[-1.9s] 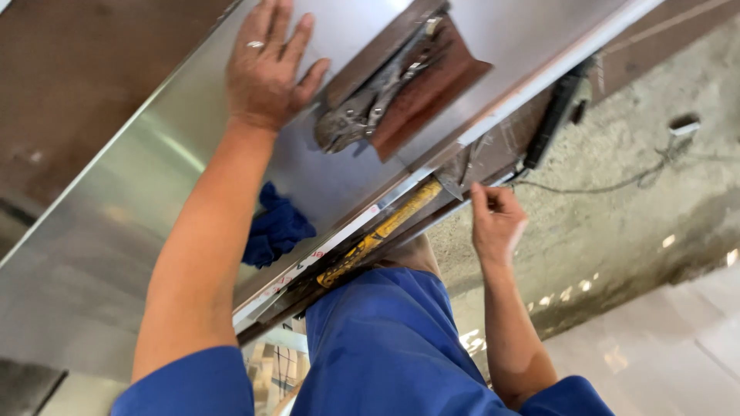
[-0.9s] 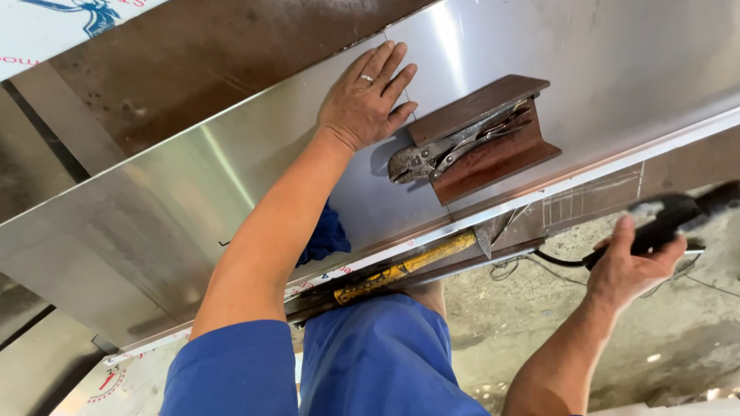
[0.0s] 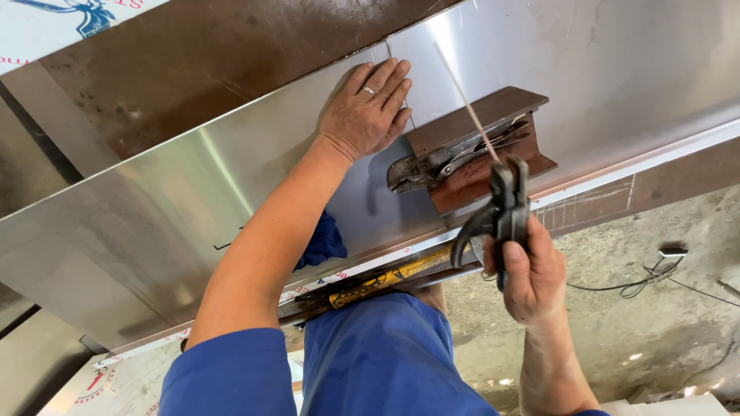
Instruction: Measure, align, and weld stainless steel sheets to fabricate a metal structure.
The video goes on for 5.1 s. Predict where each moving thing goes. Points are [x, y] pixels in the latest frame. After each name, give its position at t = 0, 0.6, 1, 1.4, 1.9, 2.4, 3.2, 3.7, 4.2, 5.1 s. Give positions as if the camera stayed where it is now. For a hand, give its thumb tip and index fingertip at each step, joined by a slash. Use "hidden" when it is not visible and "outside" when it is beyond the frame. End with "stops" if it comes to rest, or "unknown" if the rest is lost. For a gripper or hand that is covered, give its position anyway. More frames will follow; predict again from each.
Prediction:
black welding electrode holder: [509, 220] [525, 147] [542, 188] stops
stainless steel sheet with folded edge: [173, 214] [173, 214] [173, 214] [173, 214] [173, 214] [173, 214] [173, 214] [173, 214] [173, 214] [288, 223]
right hand: [510, 244]/[505, 216] [507, 178]/[545, 155] [504, 222]/[521, 216] [426, 258]/[447, 231] [423, 260]/[433, 239] [405, 38]/[408, 19] unknown

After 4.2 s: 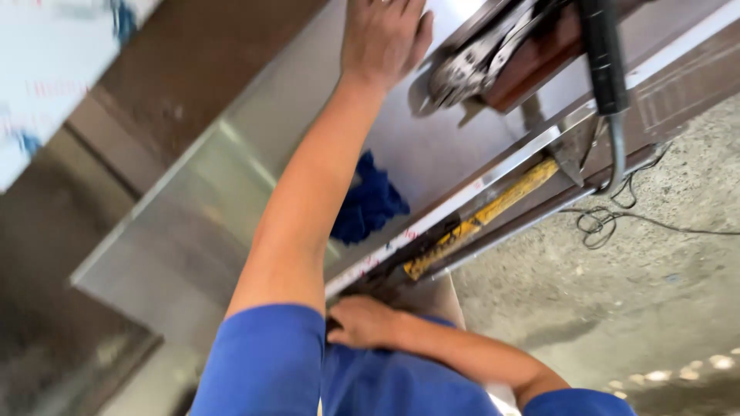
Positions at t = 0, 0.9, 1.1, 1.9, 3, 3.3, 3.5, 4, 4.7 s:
short reddish-brown I-beam block: [538, 52] [538, 52] [538, 52] [538, 52] [538, 52] [538, 52] [532, 50] [537, 91] [537, 91]
stainless steel sheet with folded edge: [231, 214] [337, 184] [339, 185] [328, 178] [340, 173] stops
left hand: [429, 15]/[420, 5] [448, 10]/outside [447, 9]/outside [442, 3]/outside [442, 5]/outside outside [434, 2]/outside outside outside
right hand: [332, 340]/[333, 319] [324, 319]/[323, 313] [332, 320]/[339, 316] [308, 322]/[316, 315] [450, 135]/[474, 128] [549, 98]/[588, 94] [529, 74]/[577, 56] [475, 109]/[498, 83] [435, 59]/[444, 11]

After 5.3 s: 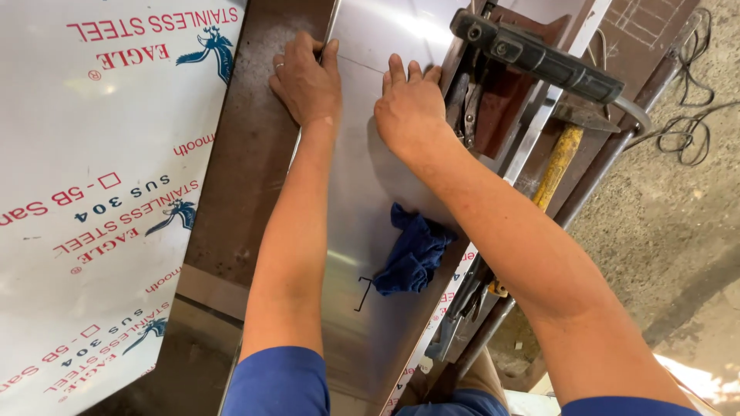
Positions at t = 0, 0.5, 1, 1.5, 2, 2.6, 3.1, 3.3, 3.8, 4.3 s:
short reddish-brown I-beam block: [499, 98] [499, 98] [499, 98] [499, 98] [480, 98] [453, 71] [470, 83] stops
left hand: [336, 45]/[319, 53] [337, 48]/[320, 59] [378, 102]/[371, 64] [365, 90]/[360, 68] [365, 96]/[357, 70] [362, 98]/[354, 72] [360, 97]/[353, 73] [362, 96]/[355, 70] [369, 84]/[363, 57] [369, 80]/[362, 54]
right hand: [389, 110]/[388, 74] [383, 109]/[381, 69] [381, 103]/[377, 63] [370, 151]/[364, 105] [427, 165]/[479, 125] [435, 115]/[482, 80] [416, 176]/[469, 121] [417, 181]/[468, 130] [531, 176]/[562, 163] [533, 186]/[556, 170]

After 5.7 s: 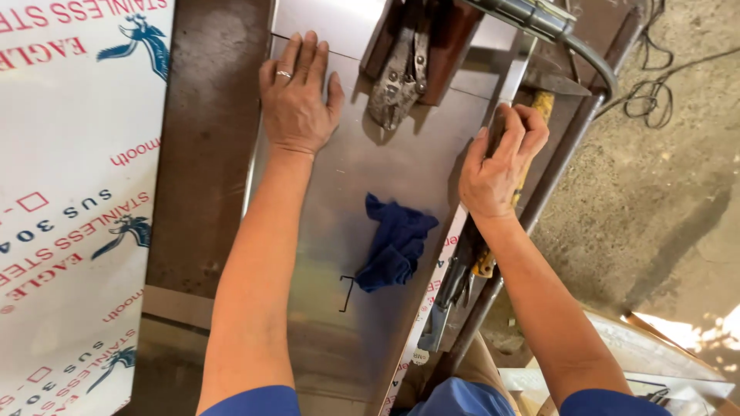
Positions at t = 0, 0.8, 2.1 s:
black welding electrode holder: [520, 12] hidden outside
left hand: [333, 71]/[322, 42] [381, 169]/[350, 145] [430, 173]/[387, 165]
right hand: [484, 133]/[505, 109] [467, 120]/[495, 92] outside

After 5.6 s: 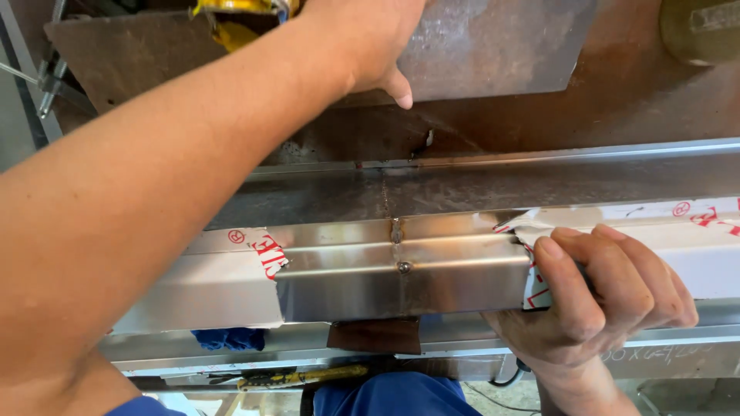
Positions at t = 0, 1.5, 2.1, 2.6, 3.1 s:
welded stainless steel channel with white film: [393, 243] [394, 232] [387, 244] [397, 231] [398, 225]
long dark steel beam: hidden [395, 78] [371, 88] [393, 94] [389, 91]
right hand: [469, 257]/[539, 248] [489, 247]/[516, 240] [487, 264]/[508, 256] [481, 242]/[510, 238] [482, 238]/[515, 231]

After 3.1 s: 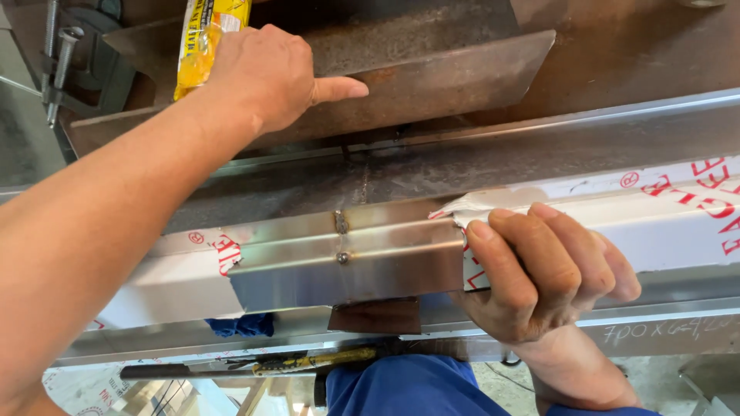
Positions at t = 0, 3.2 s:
welded stainless steel channel with white film: [353, 229] [379, 236]
long dark steel beam: [330, 81] [351, 87]
yellow plastic packet: [208, 40] outside
left hand: [355, 94]/[279, 78] outside
right hand: [446, 234]/[474, 229] [479, 248]/[506, 248]

